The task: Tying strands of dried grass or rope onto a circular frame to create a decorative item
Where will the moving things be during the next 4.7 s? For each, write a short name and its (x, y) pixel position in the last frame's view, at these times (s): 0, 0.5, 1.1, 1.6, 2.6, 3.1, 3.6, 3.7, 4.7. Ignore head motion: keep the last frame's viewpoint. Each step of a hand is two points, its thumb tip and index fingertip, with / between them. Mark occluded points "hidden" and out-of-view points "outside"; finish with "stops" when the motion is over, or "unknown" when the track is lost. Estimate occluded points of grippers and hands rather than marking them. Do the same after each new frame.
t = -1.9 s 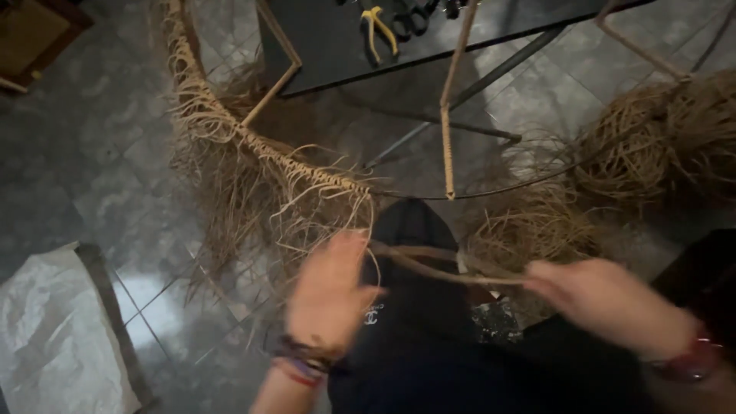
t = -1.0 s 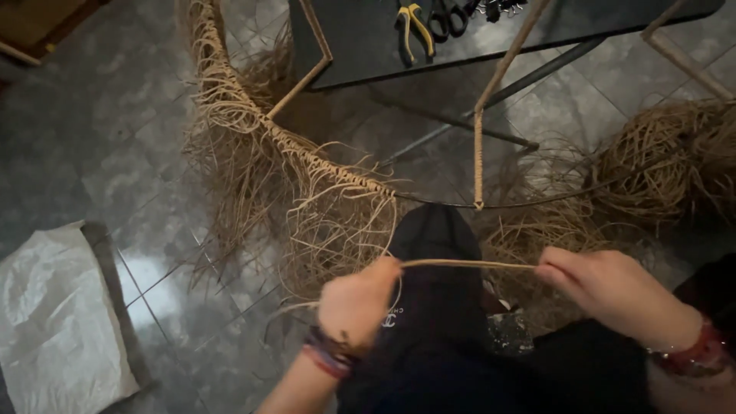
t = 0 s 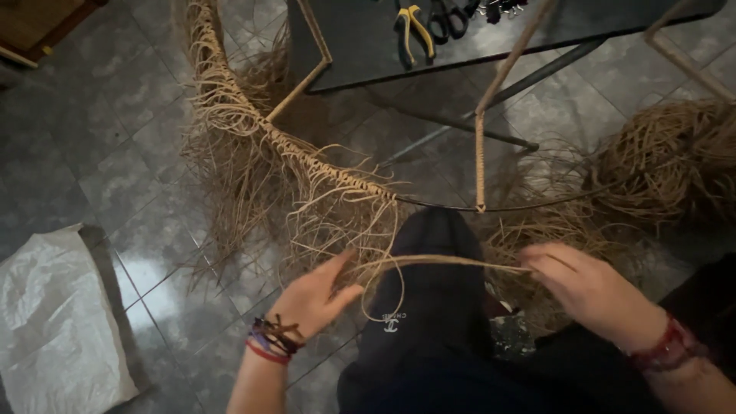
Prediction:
tan rope strand: (443, 260) (417, 175) (443, 233) (450, 229) (443, 257) (435, 258) (423, 235) (432, 254) (412, 227)
left hand: (362, 285)/(359, 249) (429, 239)/(426, 211) (446, 292)/(442, 292) (448, 224)/(435, 215) (445, 312)/(443, 324) (428, 350)/(425, 358) (437, 289)/(437, 298) (433, 338)/(430, 351) (421, 242)/(422, 240)
right hand: (535, 277)/(525, 265) (446, 187)/(444, 182) (452, 273)/(440, 263) (455, 247)/(451, 241) (455, 241)/(445, 244) (448, 244)/(436, 244) (437, 245)/(424, 246) (441, 240)/(426, 239) (429, 242)/(416, 238)

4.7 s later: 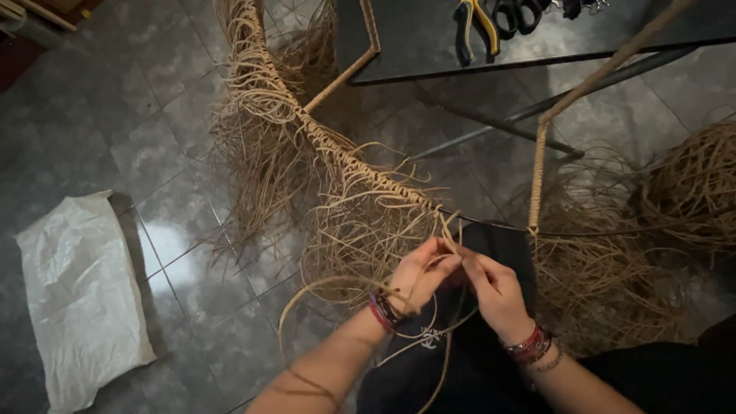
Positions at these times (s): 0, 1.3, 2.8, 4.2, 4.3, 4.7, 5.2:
tan rope strand: (449, 239) (453, 230) (424, 221) hidden hidden hidden hidden
tan rope strand: hidden hidden hidden hidden hidden (636, 317) (681, 322)
left hand: (457, 256)/(458, 254) (441, 182)/(449, 178) (405, 242)/(417, 237) (649, 307)/(648, 307) (637, 305)/(635, 306) (656, 300)/(635, 347) (684, 347)/(660, 366)
right hand: (466, 258)/(451, 250) (472, 264)/(468, 262) (449, 220)/(441, 200) (641, 349)/(647, 355) (636, 340)/(641, 342) (642, 318)/(652, 318) (718, 381)/(651, 327)

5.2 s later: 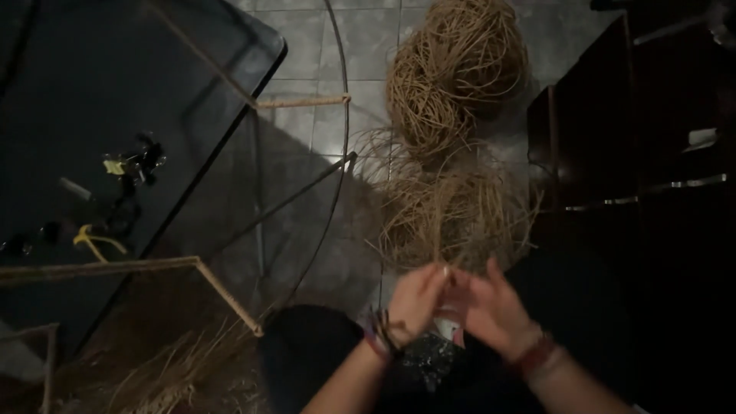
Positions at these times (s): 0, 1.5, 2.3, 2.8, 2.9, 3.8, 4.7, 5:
tan rope strand: (438, 247) (444, 228) (406, 239) (437, 283) (449, 293) (425, 344) (340, 355) (343, 335)
left hand: (447, 267)/(458, 286) (441, 260)/(455, 264) (418, 256)/(438, 263) (438, 326)/(449, 323) (439, 336)/(450, 315) (412, 347)/(436, 319) outside/(242, 382) outside
right hand: (487, 260)/(438, 262) (424, 351)/(426, 358) (444, 320)/(448, 332) (431, 300)/(409, 306) (451, 274)/(425, 282) (432, 334)/(434, 366) (433, 322)/(439, 324) (376, 344)/(392, 335)

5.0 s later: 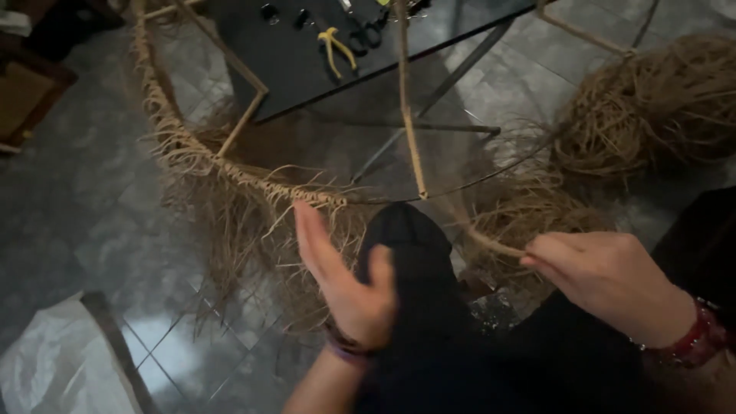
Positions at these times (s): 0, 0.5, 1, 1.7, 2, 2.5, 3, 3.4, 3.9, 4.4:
tan rope strand: (492, 244) (461, 259) (459, 282) (422, 280) (438, 280) (411, 257) (403, 262) (379, 184) (427, 222) (420, 231)
left hand: (386, 249)/(333, 211) (355, 290)/(357, 290) (444, 266)/(429, 238) (378, 293)/(368, 290) (427, 285)/(419, 264) (364, 273)/(363, 272) (349, 276)/(354, 259) (406, 245)/(402, 224) (421, 254)/(416, 258) (416, 203)/(414, 206)
right hand: (524, 267)/(541, 269) (572, 272)/(589, 269) (502, 297)/(501, 284) (482, 278)/(496, 276) (456, 288)/(452, 275) (497, 256)/(482, 251) (467, 254)/(462, 252) (402, 189)/(400, 180) (422, 249)/(419, 225) (429, 224)/(423, 208)

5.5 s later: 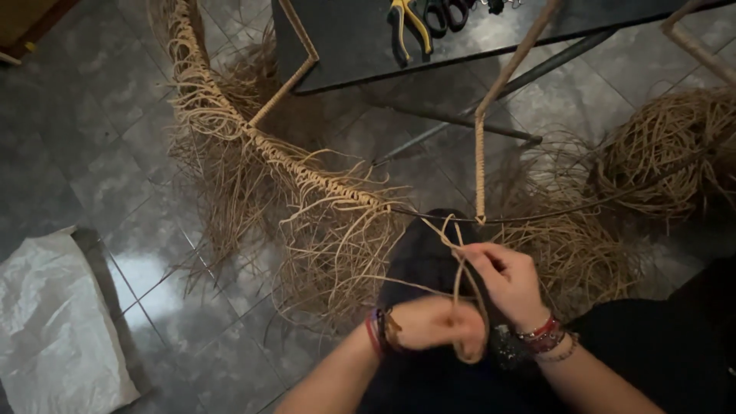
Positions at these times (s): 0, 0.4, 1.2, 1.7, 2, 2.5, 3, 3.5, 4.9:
tan rope strand: (460, 265) (446, 265) (424, 247) (416, 252) (410, 244) (412, 241) (411, 240) (415, 240) (404, 245)
left hand: (479, 324)/(472, 336) (464, 335)/(466, 362) (451, 284)/(456, 300) (431, 304)/(435, 318) (406, 298)/(396, 296) (406, 299)/(407, 304) (401, 281)/(382, 246) (395, 264)/(402, 225) (392, 268)/(404, 258)
right hand: (469, 250)/(456, 249) (463, 251)/(452, 251) (454, 248)/(442, 250) (429, 249)/(418, 250) (423, 254)/(416, 259) (425, 254)/(416, 252) (419, 262)/(407, 264) (428, 256)/(414, 267) (412, 290)/(404, 294)

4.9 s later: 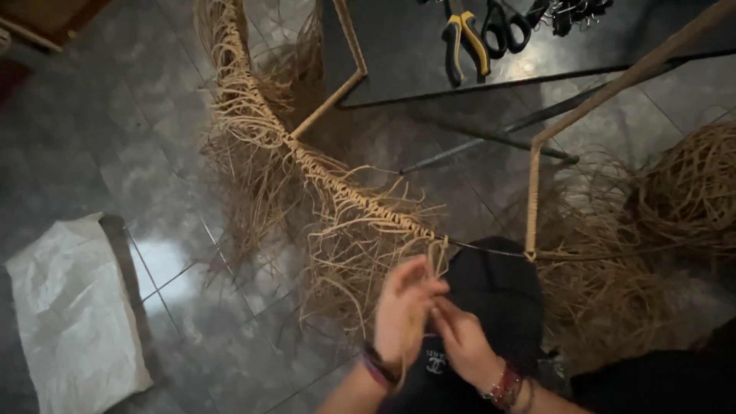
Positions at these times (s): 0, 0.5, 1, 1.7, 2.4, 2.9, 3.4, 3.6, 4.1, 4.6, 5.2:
tan rope strand: (435, 262) (433, 234) (424, 230) hidden hidden hidden hidden hidden hidden hidden hidden
tan rope strand: hidden hidden hidden hidden (636, 312) (700, 331) (664, 341) (620, 333) (655, 377) (641, 305) (637, 401)
left hand: (424, 289)/(436, 278) (420, 245)/(432, 231) (399, 274)/(399, 270) (648, 305)/(648, 296) (618, 305)/(611, 331) (658, 326)/(644, 340) (558, 300)/(556, 312) (598, 309)/(598, 312) (614, 383)/(596, 382) (653, 280)/(654, 303) (552, 312)/(548, 320)
right hand: (438, 308)/(429, 311) (453, 243)/(455, 226) (448, 245)/(444, 220) (603, 318)/(614, 318) (641, 317)/(629, 317) (649, 390)/(622, 357) outside (664, 352)/(654, 359) outside/(690, 302) (599, 388)/(573, 389) outside/(728, 335)

